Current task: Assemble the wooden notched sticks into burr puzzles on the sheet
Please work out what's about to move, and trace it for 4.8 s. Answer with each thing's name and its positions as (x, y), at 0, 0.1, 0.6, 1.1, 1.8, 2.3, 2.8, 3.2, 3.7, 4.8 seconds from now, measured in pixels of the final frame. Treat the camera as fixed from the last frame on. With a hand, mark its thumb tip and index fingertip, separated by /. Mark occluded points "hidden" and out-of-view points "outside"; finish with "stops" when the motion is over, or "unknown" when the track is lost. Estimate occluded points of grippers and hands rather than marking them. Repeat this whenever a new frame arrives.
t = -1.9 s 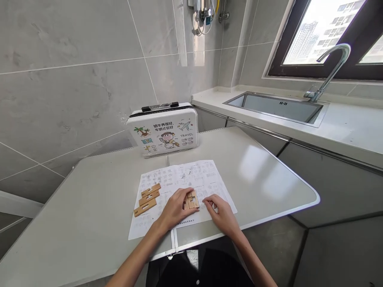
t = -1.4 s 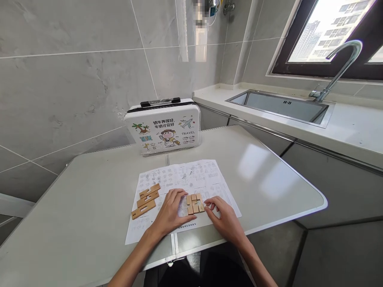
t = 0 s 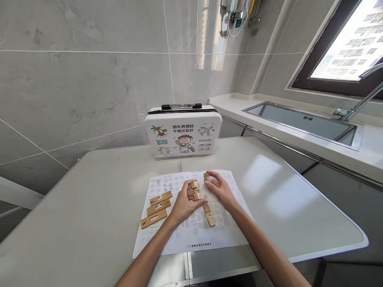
short notched wooden stick: (209, 215) (209, 215) (209, 215) (209, 215) (209, 215) (209, 215) (205, 203) (203, 184) (199, 184) (197, 184)
short notched wooden stick: (206, 177) (206, 179) (200, 187) (198, 189) (197, 188) (187, 184) (186, 183) (186, 182) (188, 182) (192, 185)
left hand: (208, 202)/(197, 183) (208, 202)/(198, 184) (203, 195)/(192, 181) (198, 196)/(195, 182) (207, 199)/(198, 184) (199, 190)/(187, 179) (198, 188)/(187, 178) (198, 187)/(187, 179) (200, 190)/(188, 177) (206, 196)/(195, 178)
right hand: (206, 182)/(206, 173) (206, 184)/(207, 174) (198, 196)/(198, 181) (195, 200)/(198, 184) (198, 191)/(200, 182) (200, 201)/(204, 202) (202, 193)/(201, 191) (207, 180)/(205, 180) (204, 186)/(198, 182) (207, 182)/(201, 178)

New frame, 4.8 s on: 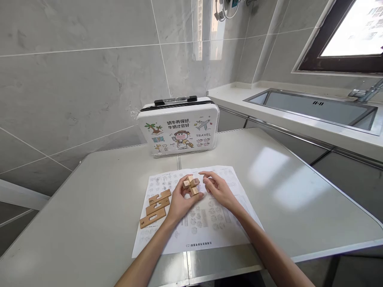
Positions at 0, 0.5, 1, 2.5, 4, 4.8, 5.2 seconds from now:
short notched wooden stick: (193, 187) (197, 189) (225, 168) (231, 169) stops
short notched wooden stick: (194, 183) (197, 185) (225, 166) (231, 169) stops
short notched wooden stick: (189, 183) (192, 187) (225, 167) (231, 169) stops
flat notched wooden slat: (160, 196) (160, 196) (160, 196) (194, 181) (189, 178) stops
flat notched wooden slat: (157, 206) (157, 206) (157, 206) (196, 190) (189, 193) stops
flat slotted wooden slat: (153, 218) (153, 218) (153, 218) (191, 197) (189, 200) (207, 175) (203, 172)
left hand: (203, 194)/(193, 176) (205, 199)/(197, 175) (204, 196)/(199, 181) (196, 199)/(194, 179) (183, 179)/(183, 183) (183, 179)/(182, 185) (185, 180)/(183, 187)
right hand: (203, 180)/(198, 175) (201, 180)/(207, 193) (224, 166)/(225, 173) (205, 179)/(208, 183) (193, 204)/(196, 198) (206, 175)/(207, 177) (204, 177)/(200, 170)

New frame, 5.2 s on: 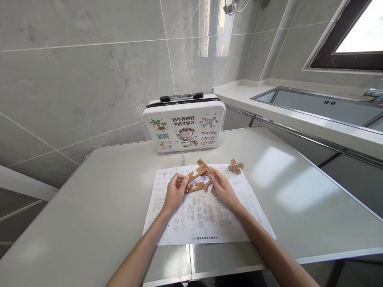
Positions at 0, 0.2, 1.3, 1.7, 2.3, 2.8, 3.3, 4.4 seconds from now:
flat slotted wooden slat: (208, 169) (207, 169) (207, 169) (206, 169) (197, 175) stops
left hand: (189, 177)/(187, 184) (189, 177)/(187, 184) (192, 179)/(189, 186) (192, 179)/(188, 186) (195, 181)/(191, 190) (196, 184)/(193, 192) stops
right hand: (209, 174)/(204, 167) (208, 175)/(204, 165) (210, 178)/(206, 165) (210, 179)/(206, 165) (205, 183)/(198, 172) stops

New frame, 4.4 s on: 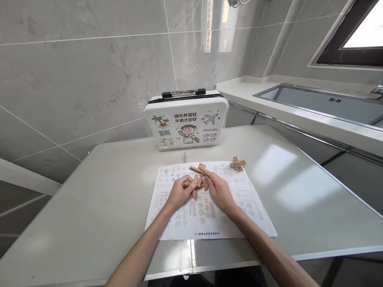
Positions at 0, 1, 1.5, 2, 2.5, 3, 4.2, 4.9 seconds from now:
flat notched wooden slat: (199, 175) (189, 165) (191, 166) (193, 167) (200, 176) (201, 180) stops
flat notched wooden slat: (203, 184) (198, 185) (200, 186) (210, 171) (212, 169) (209, 170) (206, 174) (204, 176)
flat slotted wooden slat: (199, 171) (191, 163) (192, 163) (194, 165) (204, 172) (206, 177) stops
left hand: (198, 181)/(194, 188) (184, 170)/(184, 175) (185, 170)/(185, 175) (187, 172)/(187, 176) (197, 181)/(197, 182) (201, 185)/(200, 187) stops
right hand: (209, 178)/(200, 168) (197, 189)/(199, 182) (198, 188)/(199, 187) (211, 170)/(207, 174) (214, 169)/(206, 165) (212, 171)/(204, 165) (210, 173)/(208, 166) (209, 174)/(207, 169)

